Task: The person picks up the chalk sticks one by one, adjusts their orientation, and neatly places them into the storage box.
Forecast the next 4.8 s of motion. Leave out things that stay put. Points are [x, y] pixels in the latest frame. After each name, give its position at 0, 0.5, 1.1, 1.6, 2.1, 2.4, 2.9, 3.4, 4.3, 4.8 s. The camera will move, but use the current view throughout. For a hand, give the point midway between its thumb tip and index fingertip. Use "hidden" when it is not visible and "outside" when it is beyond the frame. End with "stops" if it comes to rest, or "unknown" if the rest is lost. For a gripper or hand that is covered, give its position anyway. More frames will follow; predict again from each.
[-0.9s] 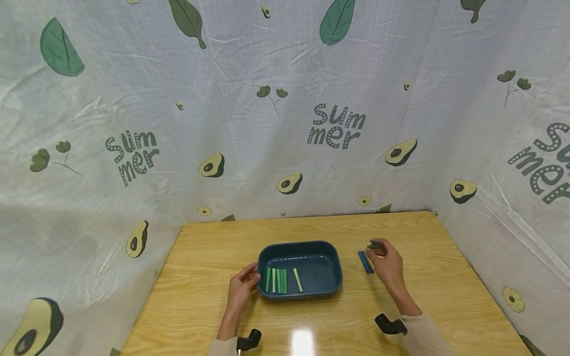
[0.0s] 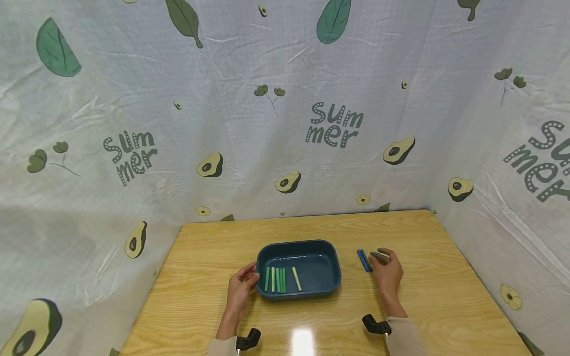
dark gray-blue chalk stick: [367, 260] [367, 260] [366, 259] [366, 259] [366, 258] [367, 256] [371, 254] [368, 252] [359, 244] [341, 245]
right hand: [370, 252] [369, 254] [366, 256] [365, 257] [364, 257] [366, 255] [370, 250] [368, 247] [358, 238] [340, 236]

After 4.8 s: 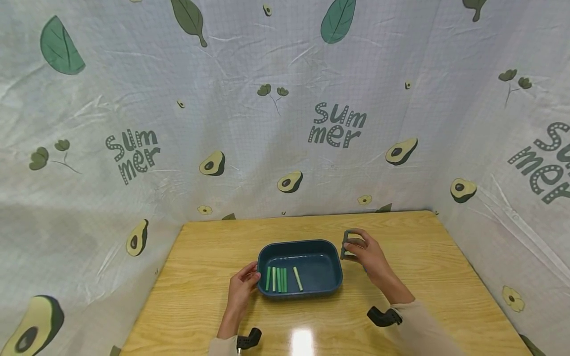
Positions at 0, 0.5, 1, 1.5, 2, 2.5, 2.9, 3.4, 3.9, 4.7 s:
dark gray-blue chalk stick: [344, 245] [321, 251] [309, 259] [299, 270] [293, 278] stops
right hand: [343, 237] [321, 245] [304, 253] [295, 262] [292, 267] [298, 258] [313, 251] [336, 244] [356, 244] [367, 252]

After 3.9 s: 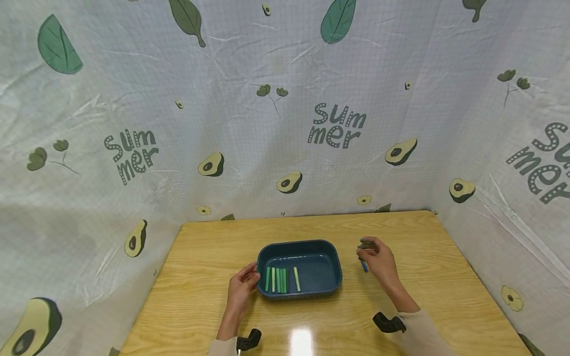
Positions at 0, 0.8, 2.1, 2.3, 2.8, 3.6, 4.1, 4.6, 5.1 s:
bright blue chalk stick: [362, 261] [362, 261] [362, 260] [363, 259] [362, 259] [372, 263] [369, 260] [361, 255] [339, 258]
right hand: [355, 244] [367, 252] [362, 258] [362, 258] [362, 257] [370, 260] [367, 253] [360, 248] [338, 250]

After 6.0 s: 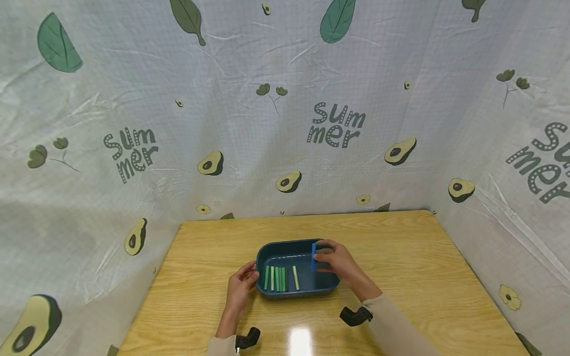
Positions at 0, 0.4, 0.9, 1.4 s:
bright blue chalk stick: [314, 257] [304, 260] [295, 270] [294, 275]
right hand: [312, 248] [301, 251] [291, 263] [290, 267]

